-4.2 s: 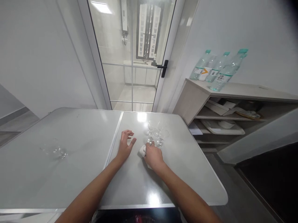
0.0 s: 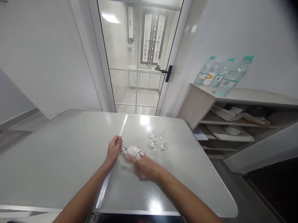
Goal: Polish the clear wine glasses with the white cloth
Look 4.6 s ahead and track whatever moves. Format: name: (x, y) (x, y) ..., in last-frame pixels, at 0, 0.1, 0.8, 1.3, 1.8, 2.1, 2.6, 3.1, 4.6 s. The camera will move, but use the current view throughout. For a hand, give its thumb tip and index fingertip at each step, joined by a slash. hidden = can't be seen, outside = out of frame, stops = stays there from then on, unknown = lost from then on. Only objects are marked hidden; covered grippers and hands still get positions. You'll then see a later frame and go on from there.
left hand: (122, 138)/(121, 144) (124, 138)/(121, 144) (123, 139)/(121, 145) (124, 142)/(123, 146) (124, 141)/(122, 147) (122, 139)/(121, 146) (126, 144)/(123, 148) (122, 140)/(120, 147) (123, 142)/(121, 147)
right hand: (136, 169)/(126, 157) (138, 167)/(125, 162) (138, 166)/(133, 147) (140, 149)/(142, 138) (137, 153)/(139, 141) (136, 158)/(134, 145) (139, 148)/(140, 141) (136, 158)/(133, 148) (138, 153)/(139, 142)

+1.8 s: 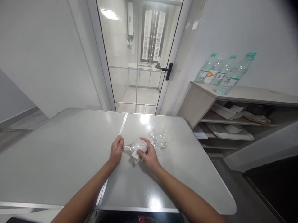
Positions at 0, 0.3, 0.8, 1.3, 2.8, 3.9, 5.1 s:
white cloth: (137, 152) (137, 151) (138, 153) (136, 153) (139, 150) (150, 153) (155, 141)
clear wine glass: (134, 147) (132, 148) (133, 149) (132, 149) (133, 146) (127, 134) (131, 135)
right hand: (137, 151)/(139, 140) (136, 156)/(135, 144) (139, 147)/(140, 139) (136, 156)/(133, 146) (138, 151)/(139, 140) (145, 154)/(142, 145) (154, 141)/(154, 136)

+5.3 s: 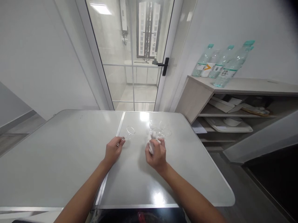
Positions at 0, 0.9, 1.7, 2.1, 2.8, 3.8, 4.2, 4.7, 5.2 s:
white cloth: (152, 147) (136, 149) (130, 160) (132, 159) (133, 149) (135, 153) (136, 161) (131, 163) (132, 158)
clear wine glass: (129, 133) (132, 149) (132, 143) (130, 146) (123, 141) (123, 143) (120, 140) (126, 141) (131, 137)
left hand: (124, 141)/(123, 144) (127, 159)/(125, 163) (124, 141)/(131, 134) (129, 148)/(132, 137) (122, 147)/(125, 134) (122, 150)/(126, 137) (122, 141)/(117, 129) (129, 146)/(126, 133) (131, 146)/(124, 129)
right hand: (147, 146)/(146, 140) (135, 162)/(136, 137) (134, 150)/(133, 150) (130, 155)/(131, 152) (134, 154)/(131, 148) (136, 154)/(135, 158) (135, 164)/(133, 161) (133, 167)/(128, 161) (132, 161)/(128, 150)

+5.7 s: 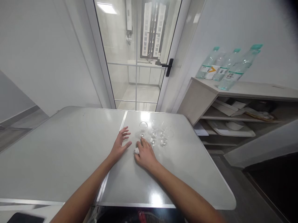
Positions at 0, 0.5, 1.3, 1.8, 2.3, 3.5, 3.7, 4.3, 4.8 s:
white cloth: (137, 151) (137, 149) (138, 148) (139, 157) stops
left hand: (131, 142)/(128, 130) (131, 141)/(131, 137) (135, 149)/(126, 154) (133, 158)/(125, 160) (132, 158)/(126, 160) (132, 155)/(125, 156) stops
right hand: (137, 154)/(137, 144) (138, 152)/(137, 144) (137, 150)/(138, 144) (137, 157)/(133, 155) stops

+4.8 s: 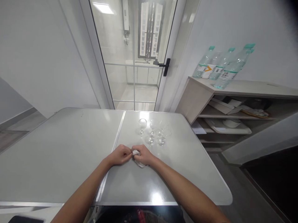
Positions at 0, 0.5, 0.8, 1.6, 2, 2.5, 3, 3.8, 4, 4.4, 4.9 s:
bunch of clear wine glasses: (157, 133) (157, 133) (157, 133) (157, 136) (157, 135) (156, 135) (155, 135) (154, 134) (152, 134) (141, 132) (108, 130)
left hand: (131, 154)/(123, 158) (136, 138)/(137, 139) (155, 127)/(162, 122) (148, 128)/(163, 133) (149, 128)/(162, 133) (150, 128)/(161, 132) (150, 128)/(159, 132) (148, 128)/(157, 131) (146, 128)/(154, 132) (136, 127)/(142, 129) (102, 126)/(107, 125)

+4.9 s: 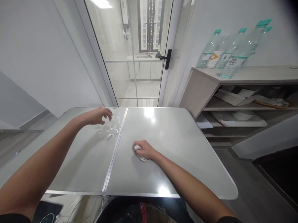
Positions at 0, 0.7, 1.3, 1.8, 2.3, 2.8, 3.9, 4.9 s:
white cloth: (139, 153) (139, 153) (139, 153) (139, 153) (139, 153) (136, 138) (146, 143) hidden
bunch of clear wine glasses: (109, 127) (86, 131) stops
clear wine glass: hidden hidden hidden (89, 139) (89, 137) (108, 134) (132, 133) (142, 136)
left hand: (104, 124)/(109, 123) (85, 129)/(86, 126) (76, 126)/(78, 121) (92, 145)/(86, 143) (96, 137)/(89, 135) (113, 131)/(111, 130) (138, 132)/(135, 132) (139, 139)/(141, 134)
right hand: (138, 152)/(135, 152) (139, 152)/(135, 152) (139, 152)/(135, 151) (139, 152)/(135, 151) (139, 152)/(135, 151) (144, 133)/(141, 129) (148, 129)/(146, 133) unknown

